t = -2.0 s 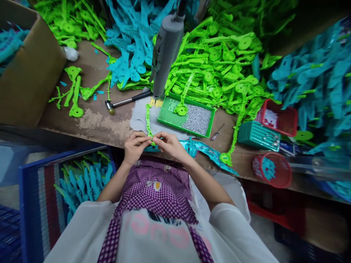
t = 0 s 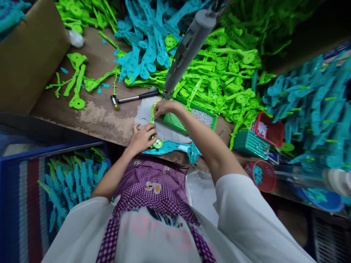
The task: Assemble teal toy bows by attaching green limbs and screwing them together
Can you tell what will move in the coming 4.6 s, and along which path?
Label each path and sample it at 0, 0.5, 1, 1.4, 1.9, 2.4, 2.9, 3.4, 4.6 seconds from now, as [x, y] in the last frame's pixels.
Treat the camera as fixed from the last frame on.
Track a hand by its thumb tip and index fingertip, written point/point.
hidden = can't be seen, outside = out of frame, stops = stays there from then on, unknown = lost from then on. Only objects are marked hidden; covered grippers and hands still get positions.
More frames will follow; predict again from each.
green bow limb base half: [153, 123] [153, 123] [153, 123] [153, 128] [153, 128] [154, 130] [154, 128] stops
left hand: [157, 137]/[156, 136] [157, 137]/[156, 136] [157, 137]/[156, 136] [157, 137]/[154, 128] [156, 135]/[150, 126] [152, 116]/[157, 115] stops
right hand: [155, 118]/[156, 117] [153, 118]/[156, 115] [153, 117]/[156, 115] [154, 117]/[153, 120] [154, 120]/[153, 122] [157, 125]/[152, 122] [164, 126]/[160, 121] [161, 128]/[160, 128] [155, 131]/[155, 132]

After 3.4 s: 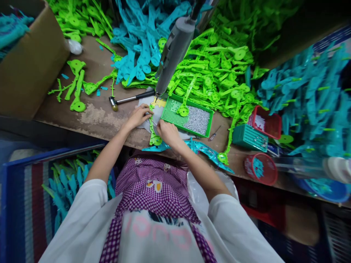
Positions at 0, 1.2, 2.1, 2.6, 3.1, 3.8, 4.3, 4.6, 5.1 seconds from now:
left hand: [150, 116]/[153, 115] [150, 116]/[153, 114] [150, 117]/[153, 115] [150, 117]/[153, 115] [150, 117]/[153, 115] [149, 119]/[153, 115] [150, 121]/[154, 119] [152, 127]/[154, 127] [153, 128]/[153, 127]
right hand: [158, 126]/[158, 126] [153, 129]/[153, 130] [152, 129]/[152, 128] [153, 128]/[153, 127] [155, 131]/[152, 128] [155, 130]/[151, 126] [156, 128]/[156, 124] [156, 128]/[157, 128] [155, 137]/[154, 139]

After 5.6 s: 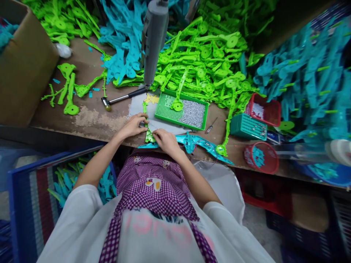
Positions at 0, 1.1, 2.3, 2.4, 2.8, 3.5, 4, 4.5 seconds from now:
green bow limb base half: [147, 124] [147, 123] [150, 120] [150, 119] [151, 118] [152, 118] [154, 118] [155, 119]
left hand: [147, 129]/[148, 124] [147, 129]/[147, 125] [144, 131]/[154, 135] stops
right hand: [154, 135]/[152, 134] [157, 138]/[152, 135] [162, 142]/[156, 139] [162, 140]/[156, 138] [162, 138]/[163, 138] [168, 136]/[169, 137] [178, 136]/[176, 137] [179, 134]/[178, 137]

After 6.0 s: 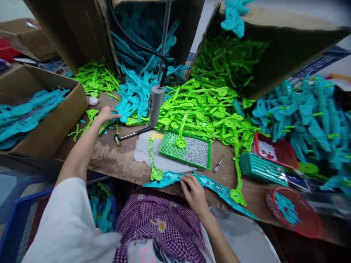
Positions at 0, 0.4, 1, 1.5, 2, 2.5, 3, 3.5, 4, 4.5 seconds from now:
clear plastic insert: hidden hidden [126, 105] [132, 103] [109, 118] [147, 180] [179, 148] [145, 156] [148, 155] [148, 157]
teal bow body half: [127, 110] [120, 109] [119, 92] stops
left hand: [122, 116]/[117, 113] [137, 112]/[138, 109] [128, 101]/[124, 93] [132, 106]/[130, 104] [102, 131]/[104, 127] [138, 179]/[148, 179] [182, 154]/[181, 151] [148, 159]/[144, 149] [150, 159]/[147, 148] [151, 162]/[148, 151]
right hand: [182, 182]/[180, 180] [181, 180]/[178, 177] [177, 177]/[174, 174] [176, 177]/[172, 175] [142, 167]/[136, 164] [151, 190]/[148, 178] [202, 165]/[190, 166] [158, 179]/[156, 170] stops

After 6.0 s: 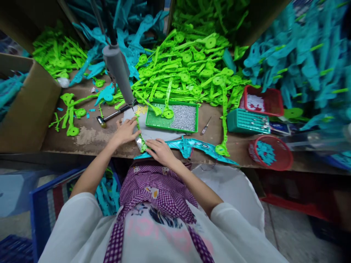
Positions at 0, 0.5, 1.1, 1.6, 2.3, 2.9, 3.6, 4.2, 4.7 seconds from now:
green bow limb cover half: [71, 120] [71, 120] [71, 120] [71, 120] [69, 120] [107, 131] [140, 136] [138, 134] [138, 134]
green bow limb half: [122, 103] [122, 103] [119, 105] [109, 108] [113, 113] stops
left hand: [141, 131]/[140, 127] [137, 131]/[139, 125] [123, 115]/[121, 108] [97, 120]/[100, 121] [77, 134]/[64, 130] [101, 154]/[98, 158] [132, 130]/[130, 125] [137, 126]/[136, 120] [137, 124]/[137, 118]
right hand: [146, 150]/[143, 144] [139, 143]/[135, 134] [144, 145]/[139, 136] [144, 156]/[139, 153] [140, 158]/[137, 157] [124, 149]/[123, 150] [145, 143]/[145, 145] [141, 152]/[139, 141] [143, 151]/[142, 141]

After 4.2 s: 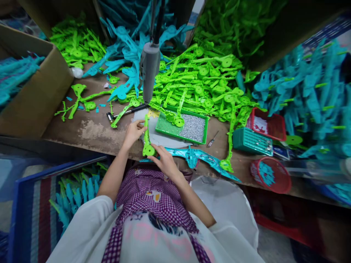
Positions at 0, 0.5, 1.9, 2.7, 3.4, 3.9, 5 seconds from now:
gray electric screwdriver: [150, 71] [150, 71] [150, 71] [150, 71] [163, 88] [197, 79] [184, 56]
left hand: [147, 128]/[146, 122] [146, 126]/[148, 120] [150, 132]/[149, 123] [152, 140]/[152, 137] stops
right hand: [149, 156]/[148, 144] [151, 154]/[150, 144] [156, 158]/[149, 150] [169, 134]/[166, 128] [148, 101]/[150, 94] [187, 79]/[181, 80] [173, 66]/[167, 66]

